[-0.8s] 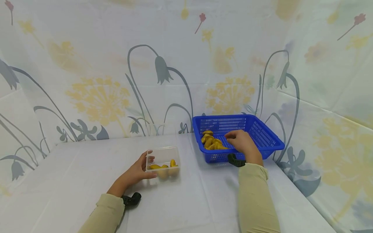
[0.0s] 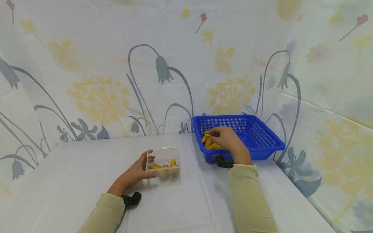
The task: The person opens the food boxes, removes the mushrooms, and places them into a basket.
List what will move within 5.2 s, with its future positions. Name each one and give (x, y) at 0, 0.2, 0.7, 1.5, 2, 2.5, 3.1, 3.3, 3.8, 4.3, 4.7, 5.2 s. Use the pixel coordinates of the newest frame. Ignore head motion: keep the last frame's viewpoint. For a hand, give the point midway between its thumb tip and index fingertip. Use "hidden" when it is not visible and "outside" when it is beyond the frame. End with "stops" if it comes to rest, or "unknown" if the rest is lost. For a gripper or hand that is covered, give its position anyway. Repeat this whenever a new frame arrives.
yellow mushroom: (159, 168) (159, 168) (159, 168) (159, 168) (159, 168) (159, 168) (159, 168) (159, 168) (155, 167) (157, 161) (159, 157) (162, 153)
right hand: (210, 137) (205, 137) (186, 138) (171, 149) (165, 157) (163, 163) (162, 166) (162, 167) (163, 168) (162, 163) (164, 158) (168, 155)

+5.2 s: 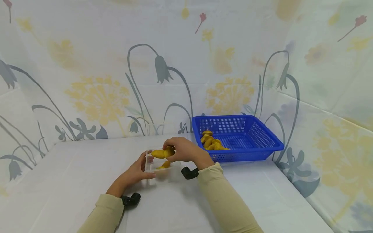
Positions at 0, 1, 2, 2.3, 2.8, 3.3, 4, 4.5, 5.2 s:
yellow mushroom: (161, 153) (176, 144) (200, 134) (205, 133) (209, 134) (208, 136) (208, 139) (207, 139) hidden
right hand: (167, 155) (183, 146) (205, 136) (210, 135) (213, 136) (211, 137) (211, 137) (210, 137) (201, 138)

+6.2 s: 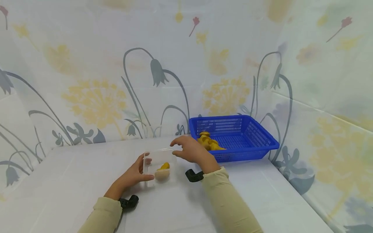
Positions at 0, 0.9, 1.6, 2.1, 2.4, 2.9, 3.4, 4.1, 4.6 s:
yellow mushroom: (163, 171) (163, 171) (163, 171) (163, 171) (162, 173) (161, 171) (160, 168) (164, 151) (176, 143)
right hand: (173, 150) (160, 165) (161, 168) (161, 171) (160, 171) (161, 171) (161, 169) (164, 159) (177, 150)

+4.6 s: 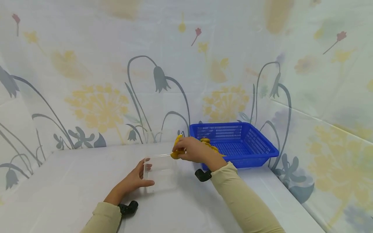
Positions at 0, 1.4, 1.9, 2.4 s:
yellow mushroom: (177, 148) (209, 146) stops
right hand: (177, 155) (212, 147) stops

